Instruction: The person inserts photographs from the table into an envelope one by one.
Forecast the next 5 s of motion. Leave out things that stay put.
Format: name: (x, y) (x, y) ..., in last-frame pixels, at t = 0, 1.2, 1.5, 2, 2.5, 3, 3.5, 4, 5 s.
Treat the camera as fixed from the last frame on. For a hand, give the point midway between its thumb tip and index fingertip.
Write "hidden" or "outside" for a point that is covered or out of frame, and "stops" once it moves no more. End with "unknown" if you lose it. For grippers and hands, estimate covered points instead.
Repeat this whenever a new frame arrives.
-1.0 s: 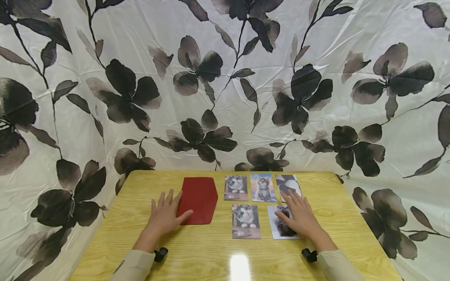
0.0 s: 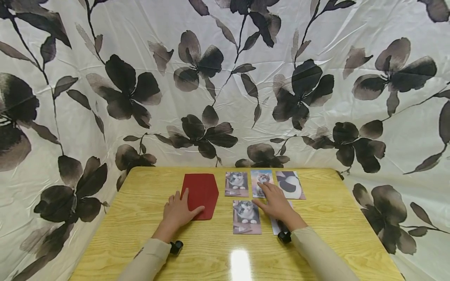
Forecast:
gray and white kitten photo: (237, 184) (237, 184) (237, 184) (237, 184) (236, 184) (235, 184) (234, 185) (235, 180) (228, 182)
right hand: (249, 190) (238, 190) (238, 191) (237, 191) (237, 192) (237, 192) (238, 188) (239, 184) (232, 188)

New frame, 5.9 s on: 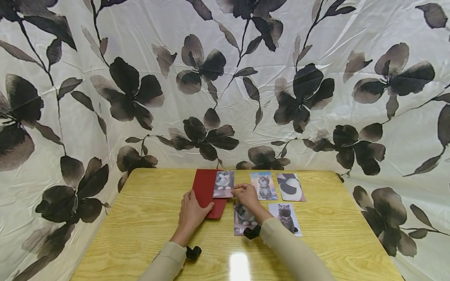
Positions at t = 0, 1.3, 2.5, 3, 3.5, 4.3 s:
right hand: (226, 189) (216, 190) (228, 187) (253, 184) (264, 186) (265, 192)

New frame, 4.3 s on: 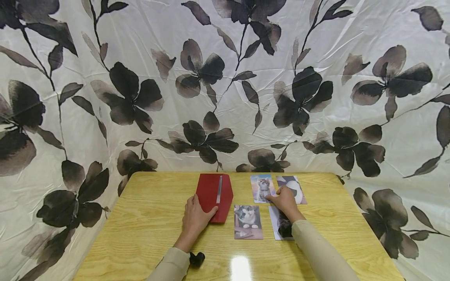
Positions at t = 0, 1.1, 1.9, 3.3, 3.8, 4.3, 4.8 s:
kitten photo with pastel blue background: (263, 189) (261, 190) (256, 180) (231, 193) (228, 192) (225, 191) (224, 191)
right hand: (265, 195) (266, 192) (260, 187) (235, 199) (230, 197) (226, 196) (222, 196)

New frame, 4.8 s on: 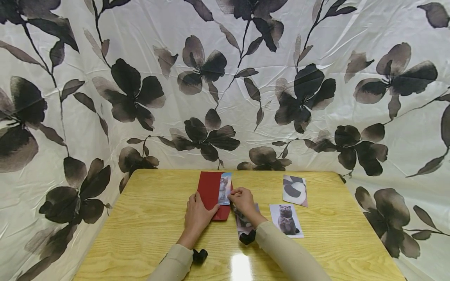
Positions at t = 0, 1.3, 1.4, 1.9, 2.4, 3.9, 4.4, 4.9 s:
right hand: (223, 194) (214, 194) (214, 194) (217, 193) (227, 190) (280, 190) (293, 195) (292, 201)

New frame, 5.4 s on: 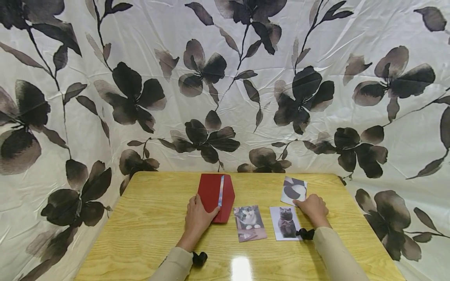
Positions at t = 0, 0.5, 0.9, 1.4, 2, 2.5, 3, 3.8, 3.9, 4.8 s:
black and white animal photo: (294, 191) (290, 190) (285, 188) (274, 179) (252, 184) (239, 188) (234, 191) (230, 191) (229, 191) (225, 189)
right hand: (293, 202) (293, 198) (289, 194) (277, 187) (256, 191) (243, 195) (238, 197) (234, 194) (232, 194) (224, 193)

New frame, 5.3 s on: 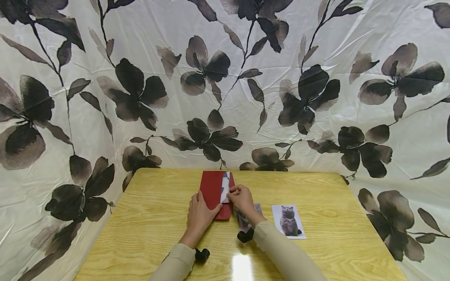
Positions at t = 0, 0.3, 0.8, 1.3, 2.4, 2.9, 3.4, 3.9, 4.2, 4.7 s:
right hand: (222, 191) (220, 192) (218, 194) (218, 195) (225, 193) (239, 198) (249, 209) (255, 220) (255, 224) (255, 225)

